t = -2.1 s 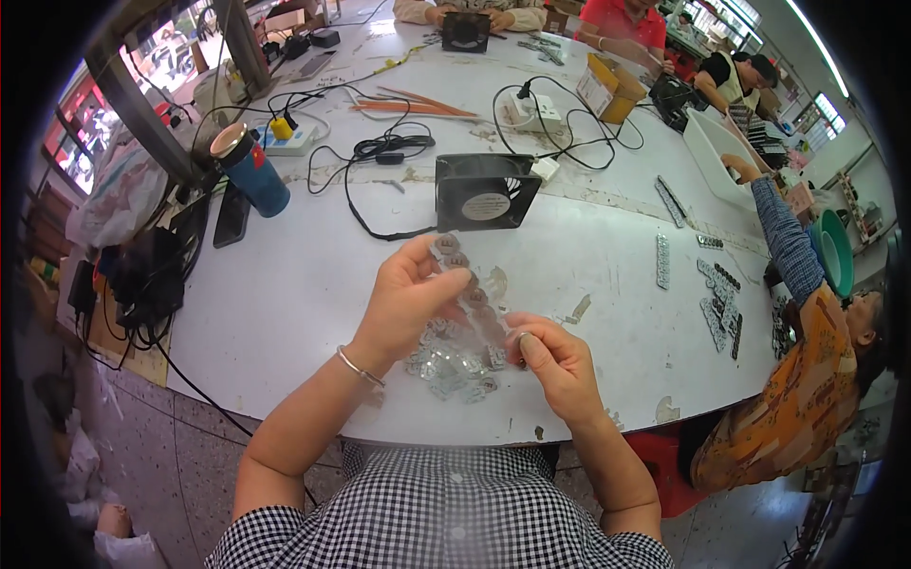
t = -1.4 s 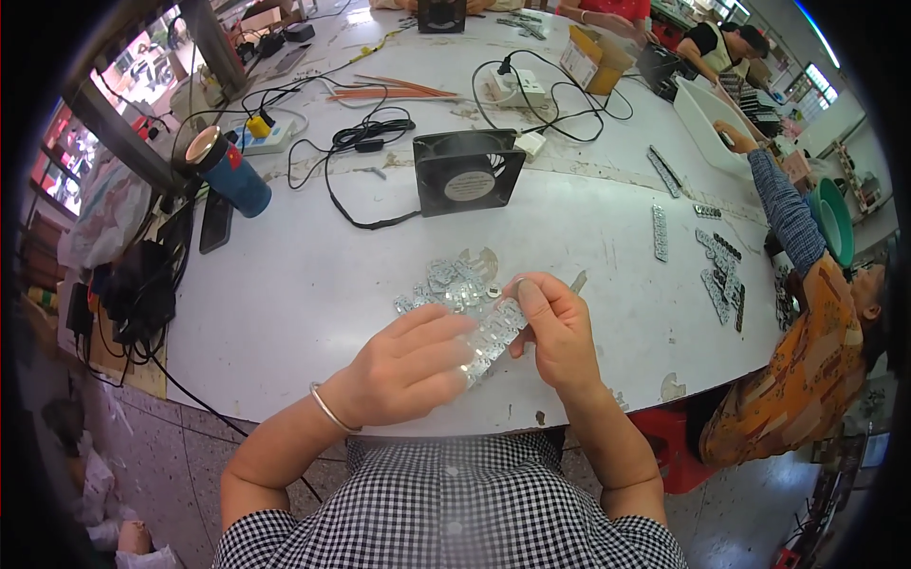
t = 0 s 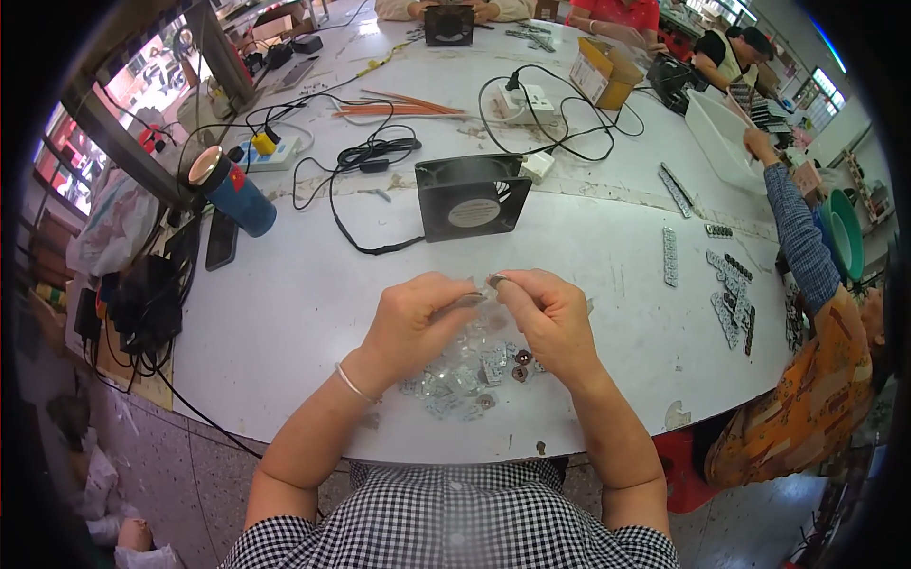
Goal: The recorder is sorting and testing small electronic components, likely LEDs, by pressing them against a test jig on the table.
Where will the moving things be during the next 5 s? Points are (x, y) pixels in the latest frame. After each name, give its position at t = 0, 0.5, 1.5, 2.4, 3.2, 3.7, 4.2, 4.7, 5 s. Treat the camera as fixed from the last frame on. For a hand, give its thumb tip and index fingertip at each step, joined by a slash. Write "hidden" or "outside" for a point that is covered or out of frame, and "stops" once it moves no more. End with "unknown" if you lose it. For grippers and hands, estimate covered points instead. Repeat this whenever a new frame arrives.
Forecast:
LED circuit board strip: (473, 297) (475, 300) (467, 317) (483, 303) (482, 302) (489, 295) (475, 309) stops
silver coin cell battery: (494, 282) (490, 292) (477, 313) (497, 293) (494, 293) (500, 287) (488, 303) (470, 318) (485, 309)
left hand: (464, 316)/(470, 294) (471, 328)/(476, 308) (461, 340)/(463, 324) (462, 311)/(477, 287) (463, 308)/(473, 290) (472, 310)/(472, 298) (470, 330)/(486, 273) (471, 338)/(495, 275) (465, 335)/(482, 296)
right hand: (504, 286)/(492, 281) (500, 295)/(491, 287) (484, 325)/(487, 325) (500, 297)/(490, 305) (496, 301)/(488, 304) (503, 291)/(490, 295) (499, 305)/(491, 305) (480, 327)/(474, 324) (492, 318)/(492, 318)

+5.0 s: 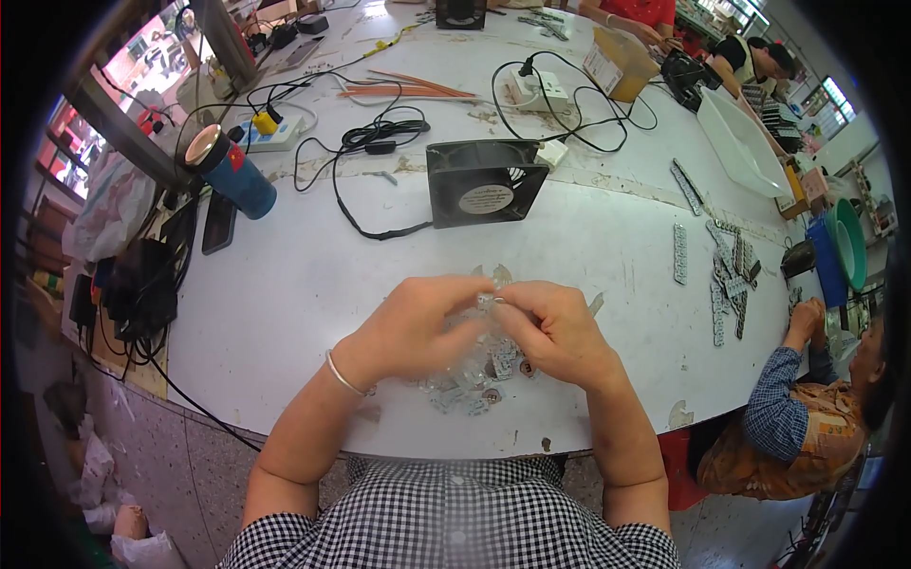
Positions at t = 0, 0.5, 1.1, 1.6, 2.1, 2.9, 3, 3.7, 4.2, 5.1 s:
LED circuit board strip: (484, 302) (483, 291) (488, 293) (498, 282) (489, 301) (486, 304) (485, 303) (491, 291) (491, 285) (478, 308)
silver coin cell battery: (495, 300) (505, 284) (501, 287) (509, 273) (529, 276) (496, 302) (497, 302) (504, 285) (507, 278) (487, 307)
left hand: (473, 326)/(492, 286) (468, 296)/(475, 281) (467, 302)/(475, 285) (480, 304)/(485, 287) (481, 320)/(492, 289) (486, 332)/(507, 273) (477, 335)/(480, 314) (473, 302)/(486, 280) (472, 295)/(476, 275) (486, 328)/(500, 240)
right hand: (502, 309)/(502, 309) (505, 294)/(496, 300) (502, 297)/(495, 299) (509, 281)/(498, 282) (537, 286)/(527, 280) (498, 315)/(495, 311) (505, 311)/(498, 311) (505, 296)/(498, 294) (507, 289)/(497, 290) (499, 310)/(492, 304)

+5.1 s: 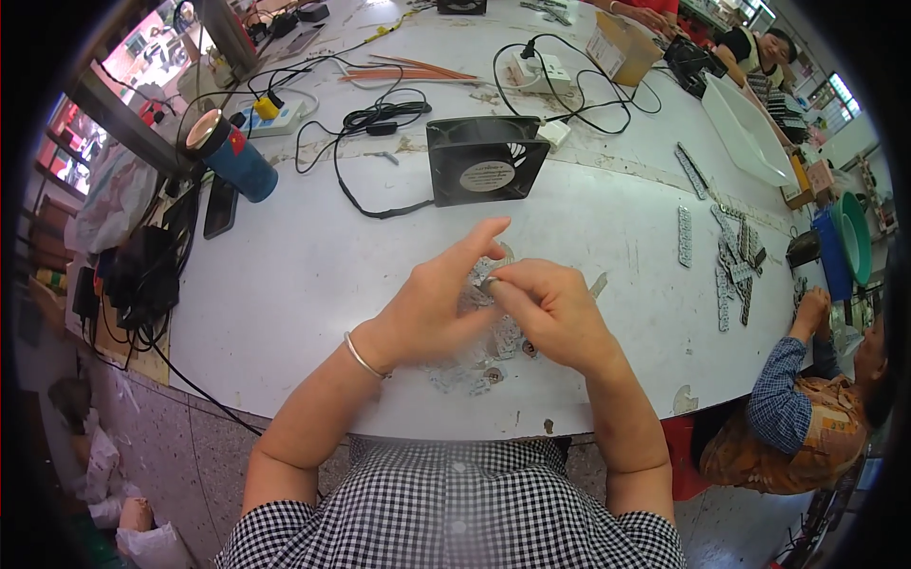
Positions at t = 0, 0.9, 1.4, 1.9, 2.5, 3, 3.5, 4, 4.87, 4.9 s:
LED circuit board strip: (480, 284) (480, 298) (485, 305) (496, 273) (495, 272) (493, 272) (486, 284) (490, 283) (496, 270) (497, 270)
silver coin cell battery: (490, 284) (488, 296) (508, 295) (507, 269) (506, 269) (516, 265) (494, 275) (502, 279) (508, 265) (508, 265)
left hand: (488, 305)/(502, 215) (497, 323)/(524, 239) (476, 319)/(469, 328) (474, 287)/(489, 262) (475, 285)/(485, 265) (484, 287)/(488, 273) (471, 300)/(513, 239) (473, 295)/(495, 256) (472, 282)/(488, 259) (472, 281)/(487, 260)
right hand: (501, 287)/(494, 282) (498, 305)/(496, 300) (510, 302)/(498, 305) (511, 280)/(510, 280) (508, 280)/(507, 278) (519, 270)/(515, 270) (505, 282)/(500, 279) (506, 289)/(503, 283) (511, 274)/(510, 272) (511, 273)/(510, 271)

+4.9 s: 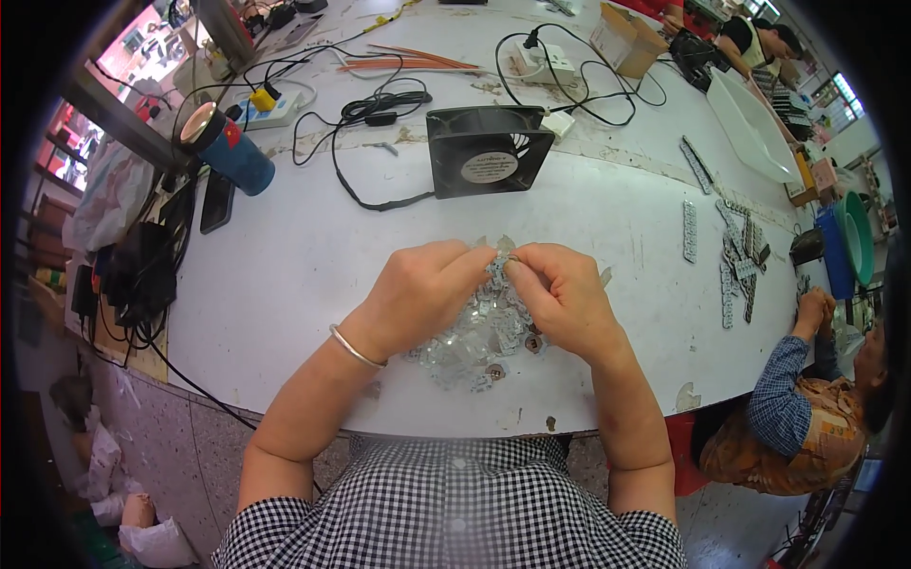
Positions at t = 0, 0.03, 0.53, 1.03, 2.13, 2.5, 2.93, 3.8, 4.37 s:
silver coin cell battery: (510, 259) (510, 259) (510, 260) (511, 257) (515, 246) (518, 248) (535, 244) (499, 265) (509, 261)
left hand: (474, 276)/(489, 253) (473, 276)/(488, 254) (479, 281)/(488, 257) (479, 280)/(488, 255) (483, 269)/(492, 248) (484, 279)/(494, 260) (485, 278)/(503, 254) (476, 286)/(504, 232) (476, 277)/(490, 252)
right hand: (513, 268)/(512, 266) (514, 268)/(512, 266) (512, 272)/(510, 266) (512, 268)/(511, 268) (517, 253)/(511, 252) (523, 253)/(515, 257) (543, 250)/(536, 244) (504, 275)/(503, 286) (513, 270)/(515, 272)

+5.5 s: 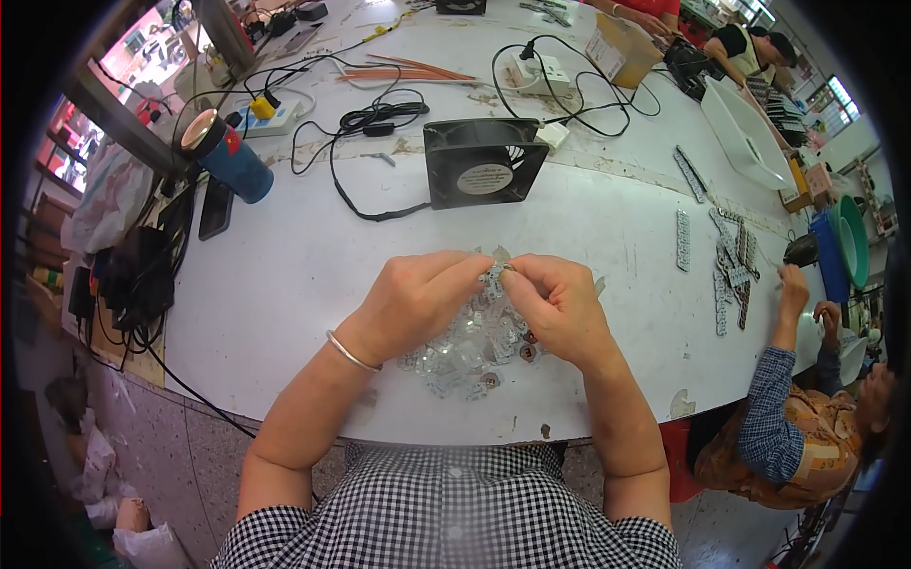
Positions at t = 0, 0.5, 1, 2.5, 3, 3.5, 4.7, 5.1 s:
LED circuit board strip: (682, 240) (682, 240) (682, 240) (507, 271) (466, 263) (455, 258) (494, 259) (479, 274)
silver coin cell battery: hidden (506, 268) (507, 263) (499, 334) (509, 309) (494, 341) (555, 219) (493, 254)
left hand: (473, 286)/(485, 262) (472, 285)/(483, 265) (473, 276)/(477, 261) (486, 290)/(500, 270) (452, 256)/(468, 227) (436, 240)/(449, 212) (461, 276)/(467, 242) (471, 287)/(473, 265)

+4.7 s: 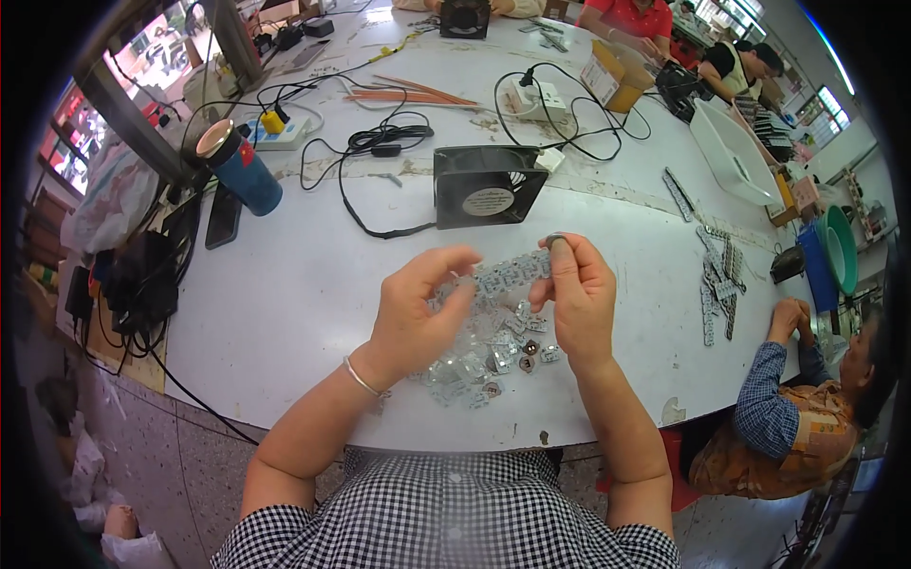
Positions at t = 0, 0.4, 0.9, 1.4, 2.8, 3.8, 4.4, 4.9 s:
LED circuit board strip: (495, 277) (481, 291) (481, 295) (482, 300) (490, 293) (494, 279) (502, 280) (482, 311)
silver coin cell battery: (554, 240) (496, 272) (495, 290) (495, 297) (503, 288) (508, 271) (515, 273) (494, 304)
left hand: (466, 292)/(473, 261) (476, 302)/(477, 282) (469, 310)/(473, 294) (475, 316)/(474, 307) (474, 301)/(488, 283) (476, 280)/(485, 264) (485, 291)/(488, 280) (491, 321)/(520, 247)
right hand: (557, 244)/(536, 249) (501, 277)/(493, 270) (501, 297)/(491, 294) (496, 309)/(498, 316) (506, 297)/(495, 298) (509, 277)/(506, 274) (515, 282)/(508, 283) (509, 308)/(502, 299)

